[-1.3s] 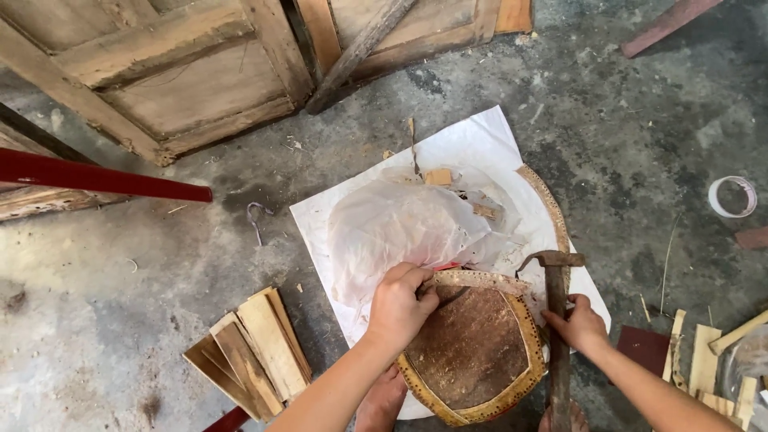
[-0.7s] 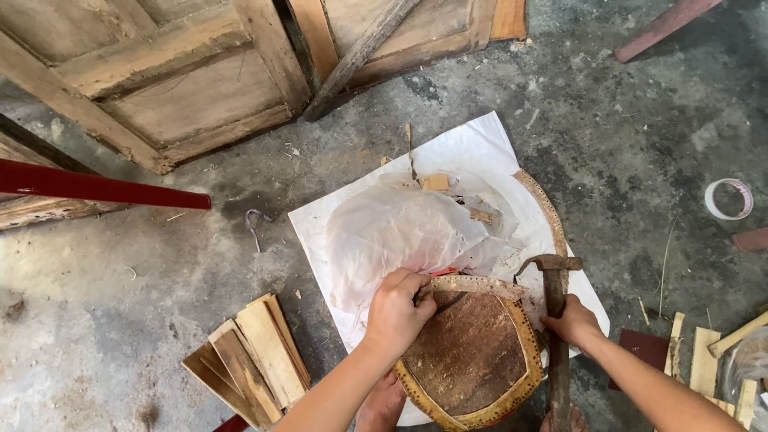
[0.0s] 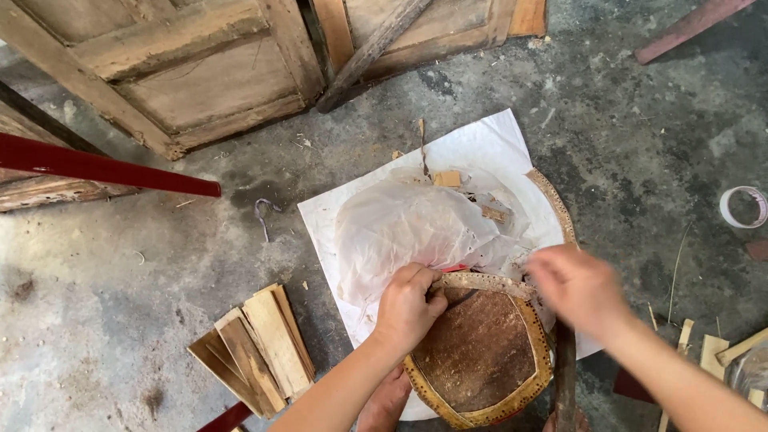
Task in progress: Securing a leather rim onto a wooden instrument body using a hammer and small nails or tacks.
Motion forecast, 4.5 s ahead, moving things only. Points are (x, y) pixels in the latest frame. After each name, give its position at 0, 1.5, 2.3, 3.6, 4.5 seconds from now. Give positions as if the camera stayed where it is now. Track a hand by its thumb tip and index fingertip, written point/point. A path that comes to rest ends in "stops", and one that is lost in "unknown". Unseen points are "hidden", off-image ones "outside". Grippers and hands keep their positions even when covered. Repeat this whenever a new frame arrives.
rusty claw hammer: (565, 340) (565, 340) (572, 294) (451, 323) (446, 315)
right hand: (535, 269)/(529, 265) (563, 242)/(562, 233) (559, 320)/(574, 308) (510, 344)/(514, 303) (508, 339)/(514, 311)

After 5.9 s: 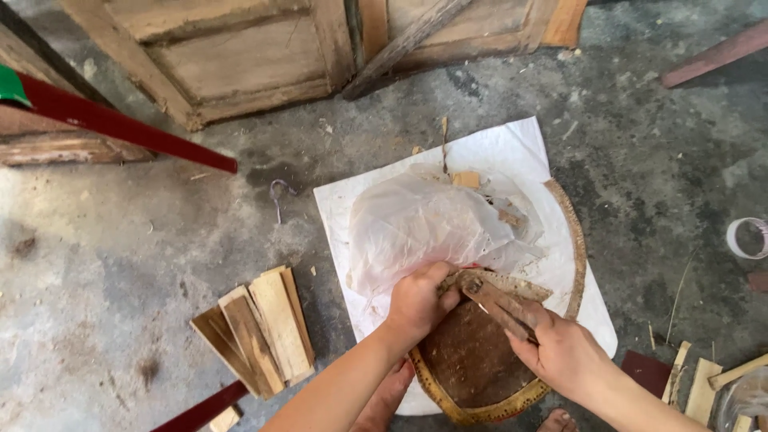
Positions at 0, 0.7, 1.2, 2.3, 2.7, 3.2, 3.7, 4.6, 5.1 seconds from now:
rusty claw hammer: (499, 305) (530, 300) (498, 308) (587, 306) stops
perforated leather rim strip: (506, 283) (473, 279) (504, 285) stops
right hand: (515, 339)/(522, 305) (533, 340)/(529, 307) (512, 341)/(520, 311) (579, 323)/(598, 320) (570, 320)/(595, 315) (543, 361)/(545, 356) (554, 361)/(552, 365) (568, 305)/(579, 327) (589, 308)/(601, 323)

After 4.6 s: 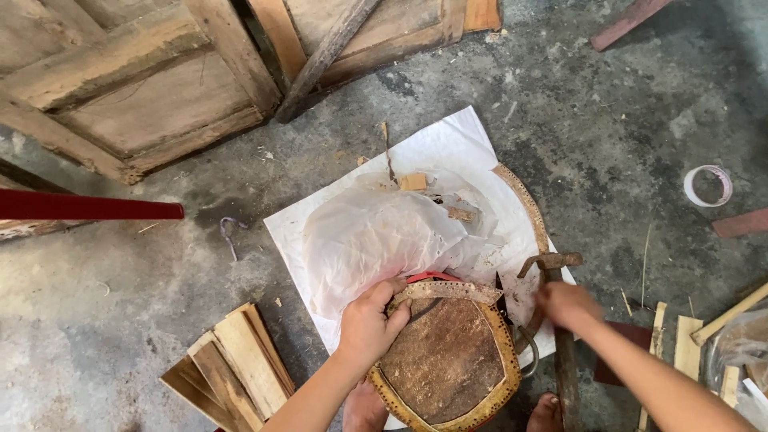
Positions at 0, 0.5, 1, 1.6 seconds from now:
rusty claw hammer: (556, 286) (553, 289) (566, 290) (492, 298)
perforated leather rim strip: (449, 289) (448, 288) (446, 289) (416, 293)
right hand: (535, 292)/(549, 312) (559, 290)/(574, 302) (561, 305)/(578, 289) (497, 322)/(493, 320)

